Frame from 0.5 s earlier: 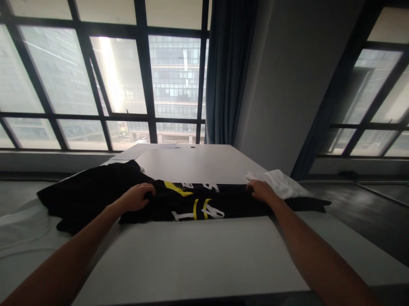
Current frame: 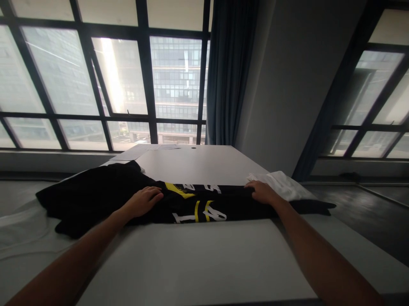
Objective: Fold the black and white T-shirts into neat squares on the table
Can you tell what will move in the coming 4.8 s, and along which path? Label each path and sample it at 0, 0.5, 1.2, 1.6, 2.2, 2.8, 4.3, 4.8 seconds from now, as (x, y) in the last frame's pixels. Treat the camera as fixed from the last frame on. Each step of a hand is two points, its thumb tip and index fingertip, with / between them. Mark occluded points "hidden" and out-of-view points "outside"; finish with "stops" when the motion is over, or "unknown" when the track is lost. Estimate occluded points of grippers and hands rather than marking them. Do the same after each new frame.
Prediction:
black T-shirt with yellow and white print: (199, 204) (203, 207) (204, 194) (201, 193) (205, 199) (198, 207) (185, 200) (185, 198)
left hand: (163, 198)/(163, 197) (171, 213)/(171, 197) (164, 181)/(168, 174) unknown
right hand: (252, 194)/(243, 189) (240, 204)/(240, 194) (242, 196)/(243, 192) (242, 195)/(237, 192) (236, 213)/(238, 211) (215, 213)/(211, 208) (204, 194)/(204, 194) (207, 204)/(200, 194)

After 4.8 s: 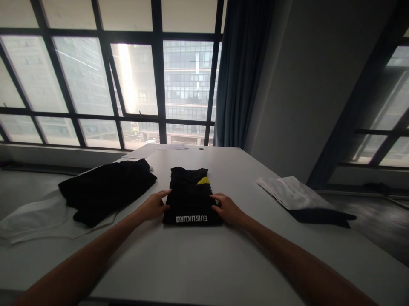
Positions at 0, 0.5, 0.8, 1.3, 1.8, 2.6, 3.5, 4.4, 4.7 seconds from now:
black T-shirt with yellow and white print: (191, 198) (192, 200) (192, 200) (195, 207) (191, 200) (190, 198) (240, 169) (253, 171) (253, 171)
black T-shirt with pink lettering: (107, 189) (107, 189) (107, 189) (107, 189) (107, 189) (107, 189) (107, 189) (102, 184) (128, 177)
left hand: (169, 206)/(174, 190) (173, 219)/(182, 206) (167, 213)/(174, 210) (173, 213)/(172, 219) (180, 203)/(177, 188) (189, 199)/(185, 190) (177, 193)/(180, 190) (150, 175)/(149, 175) (176, 165)/(180, 164)
right hand: (213, 206)/(207, 196) (213, 209)/(205, 203) (219, 208)/(210, 207) (219, 210)/(215, 212) (210, 201)/(207, 191) (188, 199)/(191, 191) (227, 172)/(230, 169) (221, 196)/(218, 192) (222, 196)/(221, 185)

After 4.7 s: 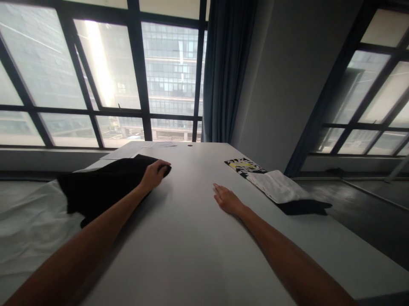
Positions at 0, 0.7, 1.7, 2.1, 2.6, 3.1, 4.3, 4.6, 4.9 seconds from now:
black T-shirt with pink lettering: (109, 185) (157, 196) (187, 203) (182, 199) (184, 221) (190, 212) (182, 207) stops
left hand: (165, 168)/(170, 165) (169, 212)/(169, 198) (165, 219)/(174, 200) (152, 186)/(158, 184) (138, 197)/(136, 188) (138, 188)/(139, 187) unknown
right hand: (215, 195)/(213, 184) (204, 201)/(202, 191) (205, 202)/(206, 178) (219, 176)/(217, 167) (225, 206)/(220, 197) (242, 178)/(239, 176) (244, 152)/(246, 154) (213, 173)/(214, 173) (211, 186)/(212, 186)

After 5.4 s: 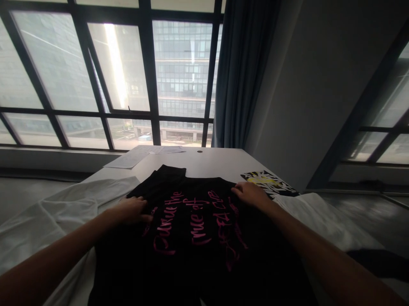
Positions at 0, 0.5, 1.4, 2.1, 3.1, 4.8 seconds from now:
black T-shirt with pink lettering: (195, 234) (190, 219) (185, 208) (192, 234) (192, 241) (189, 227)
left hand: (152, 219)/(151, 207) (163, 189)/(160, 181) (131, 253)/(136, 234) (74, 289)/(103, 270) outside/(79, 293) (113, 210)/(121, 207)
right hand: (233, 190)/(236, 190) (221, 191)/(227, 182) (246, 235)/(242, 225) (318, 269)/(298, 258) (303, 254)/(291, 248) (253, 219)/(248, 212)

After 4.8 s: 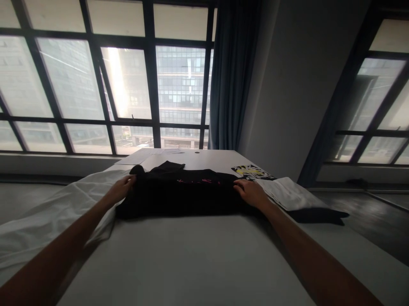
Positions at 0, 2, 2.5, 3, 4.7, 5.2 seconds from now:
black T-shirt with pink lettering: (190, 194) (194, 194) (192, 194) (191, 201) stops
left hand: (137, 180)/(139, 183) (137, 207)/(126, 211) unknown
right hand: (235, 187)/(232, 185) (252, 190)/(256, 194) (263, 200)/(259, 195) (263, 200)/(262, 197) (245, 201)/(243, 197) (248, 199)/(247, 195)

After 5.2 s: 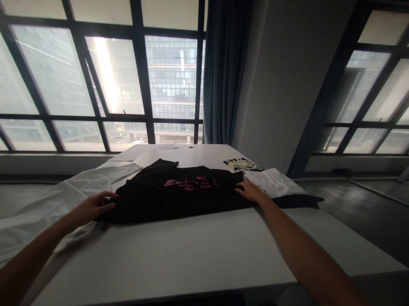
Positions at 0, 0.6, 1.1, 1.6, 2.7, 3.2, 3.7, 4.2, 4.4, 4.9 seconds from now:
black T-shirt with pink lettering: (182, 194) (183, 197) (186, 197) (189, 197) (190, 204) (184, 195) (183, 198) (188, 198) (186, 199) (194, 193)
left hand: (117, 205)/(118, 199) (93, 229)/(94, 229) (142, 184)/(139, 182) (146, 179)/(148, 174) (163, 163)/(160, 161) (139, 150)/(138, 146) (132, 195)/(131, 196) (142, 221)/(148, 202) (142, 220)/(152, 209) (150, 190)/(159, 189)
right hand: (236, 189)/(236, 185) (242, 199)/(244, 196) (236, 191)/(236, 189) (236, 187)/(234, 184) (223, 172)/(223, 172) (237, 171)/(234, 169) (243, 176)/(240, 176) (234, 185)/(229, 180) (228, 186)/(226, 182) (228, 180)/(228, 181)

